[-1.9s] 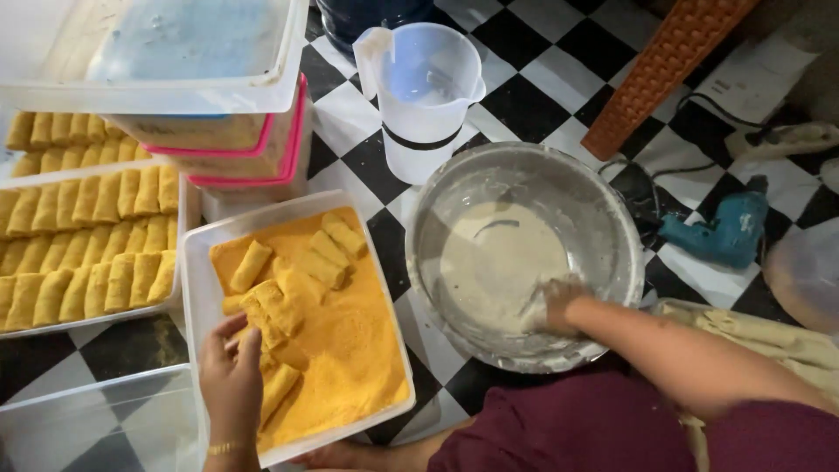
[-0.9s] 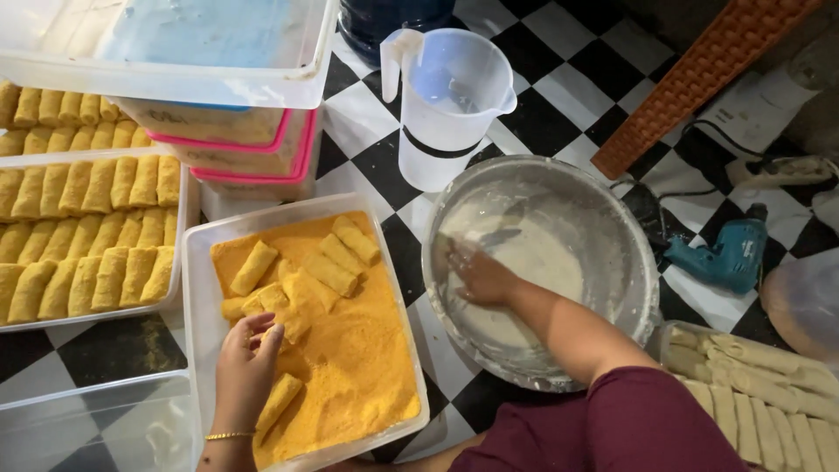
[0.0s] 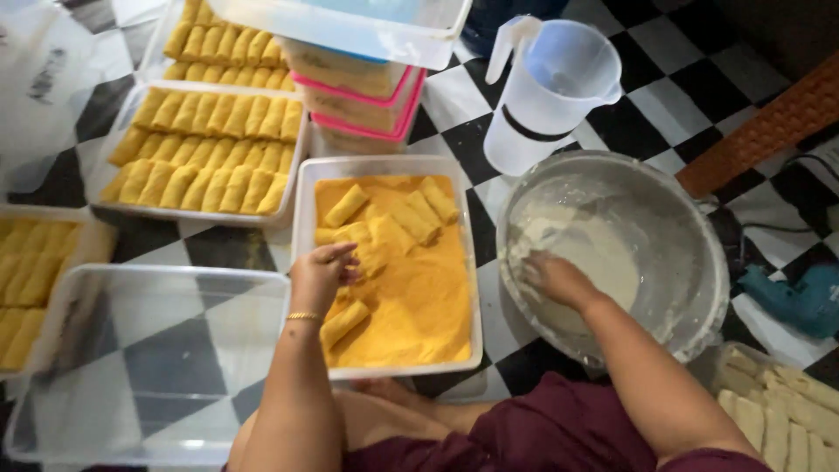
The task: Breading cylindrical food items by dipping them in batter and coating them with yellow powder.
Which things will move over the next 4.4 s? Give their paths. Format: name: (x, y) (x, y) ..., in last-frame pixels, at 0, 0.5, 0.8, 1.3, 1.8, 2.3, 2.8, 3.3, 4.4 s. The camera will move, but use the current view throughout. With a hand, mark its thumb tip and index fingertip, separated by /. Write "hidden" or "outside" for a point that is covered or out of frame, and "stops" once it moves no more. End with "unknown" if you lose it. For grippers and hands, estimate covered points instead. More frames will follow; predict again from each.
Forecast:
yellow breaded roll: (343, 324) (353, 314) (358, 309) (342, 272) (218, 384) (260, 403) (252, 419) stops
yellow breaded roll: hidden (346, 268) (346, 268) (346, 268) (346, 268) (346, 268) (346, 268) (346, 268) (193, 364)
yellow breaded roll: hidden (332, 274) (332, 274) (332, 274) (332, 274) (332, 274) (334, 279) (336, 284) (165, 374)
left hand: (345, 257)/(351, 247) (355, 303)/(347, 304) (363, 319)/(358, 295) (351, 278)/(334, 256) (229, 375)/(212, 349) (263, 391)/(250, 372) (340, 265)/(339, 269) (349, 256)/(340, 255) (188, 365)/(183, 336)
right hand: (527, 275)/(525, 259) (583, 303)/(589, 284) (578, 308)/(581, 289) (580, 306)/(582, 290) (582, 294)/(586, 280) (570, 295)/(576, 280) (572, 305)/(575, 289) (565, 304)/(568, 287) (570, 296)/(574, 281)

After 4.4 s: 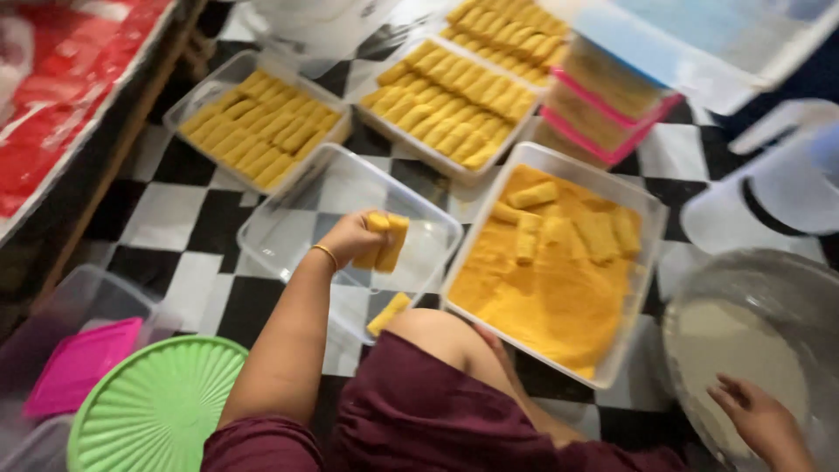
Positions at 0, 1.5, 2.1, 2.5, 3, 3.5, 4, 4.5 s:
yellow breaded roll: (392, 244) hidden (369, 313) stops
yellow breaded roll: (371, 240) hidden (353, 304) stops
yellow breaded roll: (532, 195) (532, 195) (547, 201) (522, 241) (507, 247) (502, 269) (437, 264) (365, 257)
yellow breaded roll: (507, 214) (507, 214) hidden hidden hidden hidden hidden (340, 256)
left hand: (386, 243)/(391, 223) (400, 301)/(401, 296) (554, 212)/(550, 199) (542, 231)/(527, 240) (504, 253)/(503, 252) (506, 290)/(511, 272) (521, 253)/(529, 241) (364, 249)/(375, 237)
right hand: (714, 394)/(724, 384) (700, 392)/(710, 384) (695, 392)/(703, 380) (697, 383)/(702, 375) (696, 389)/(701, 378) stops

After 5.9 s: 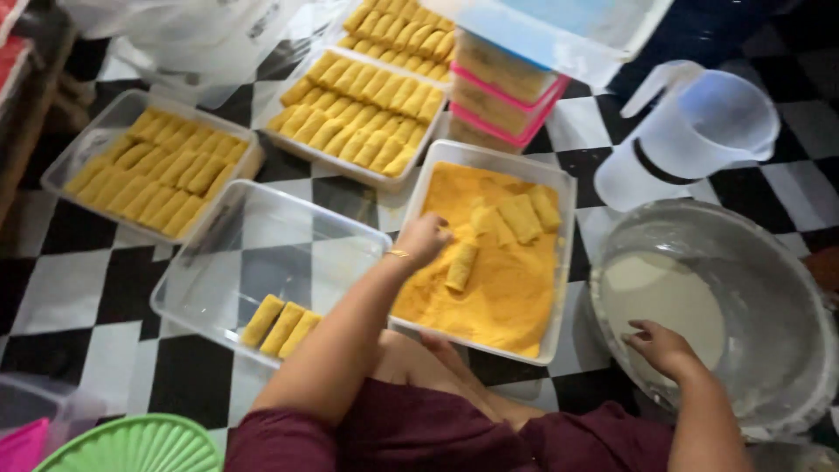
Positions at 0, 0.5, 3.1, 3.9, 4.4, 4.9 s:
yellow breaded roll: (461, 265) (463, 227) (250, 308) (246, 303) stops
yellow breaded roll: (501, 227) (501, 227) (501, 227) (480, 240) (468, 247) (489, 255)
yellow breaded roll: (514, 220) (514, 220) (514, 220) (514, 220) (514, 220) (491, 275)
yellow breaded roll: (527, 215) (527, 215) (527, 215) (504, 238) (467, 287) (467, 287)
yellow breaded roll: (545, 210) (545, 210) (545, 210) (521, 231) (467, 308) (467, 308)
left hand: (442, 237)/(437, 230) (474, 206)/(459, 212) (240, 305)/(242, 282) (518, 221)/(504, 213) (473, 254)/(464, 243) (485, 287)/(481, 255)
right hand: (629, 340)/(635, 328) (627, 332)/(631, 319) (634, 344)/(641, 333) (616, 332)/(616, 320) (607, 329)/(615, 320) (609, 335)/(613, 322)

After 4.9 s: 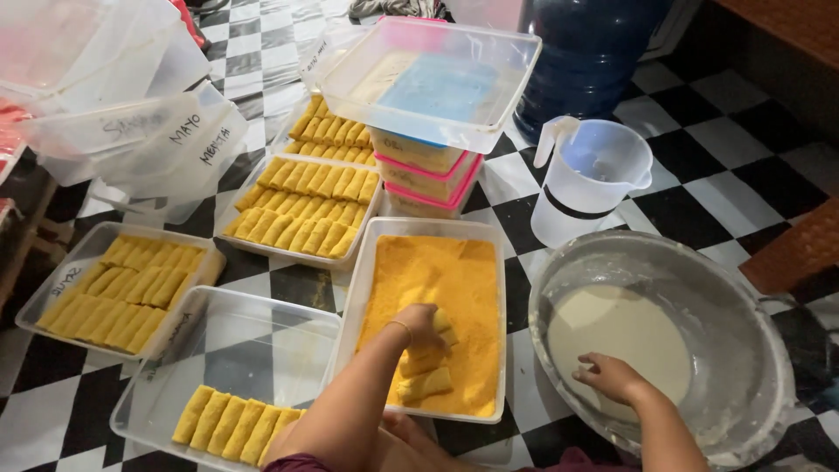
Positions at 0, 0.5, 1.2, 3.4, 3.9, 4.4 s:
yellow breaded roll: (439, 319) (434, 301) (415, 306) (192, 396) stops
yellow breaded roll: (443, 338) (438, 304) (421, 304) (182, 387) (174, 395) (174, 395)
left hand: (440, 352)/(434, 321) (437, 305)/(432, 289) (425, 293)/(428, 289) (189, 396)/(190, 377) (245, 330)/(232, 312) (395, 315)/(394, 312)

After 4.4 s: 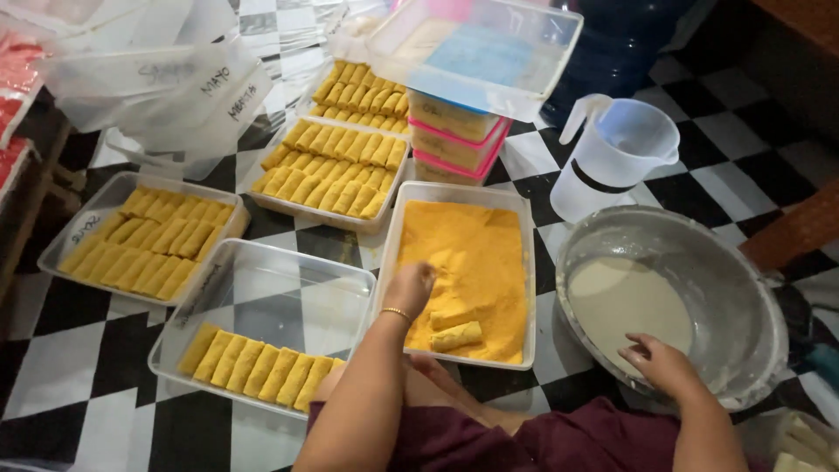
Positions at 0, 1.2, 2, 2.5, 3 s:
yellow breaded roll: (452, 317) (459, 328) (453, 286) (447, 267) (459, 269)
yellow breaded roll: (456, 337) (474, 326) (475, 291) (469, 285) (472, 275)
left hand: (431, 277)/(429, 275) (474, 344)/(474, 334) (472, 282)/(470, 277) (462, 270)/(458, 258) (470, 268)/(476, 265)
right hand: (624, 354)/(632, 341) (607, 346)/(612, 331) stops

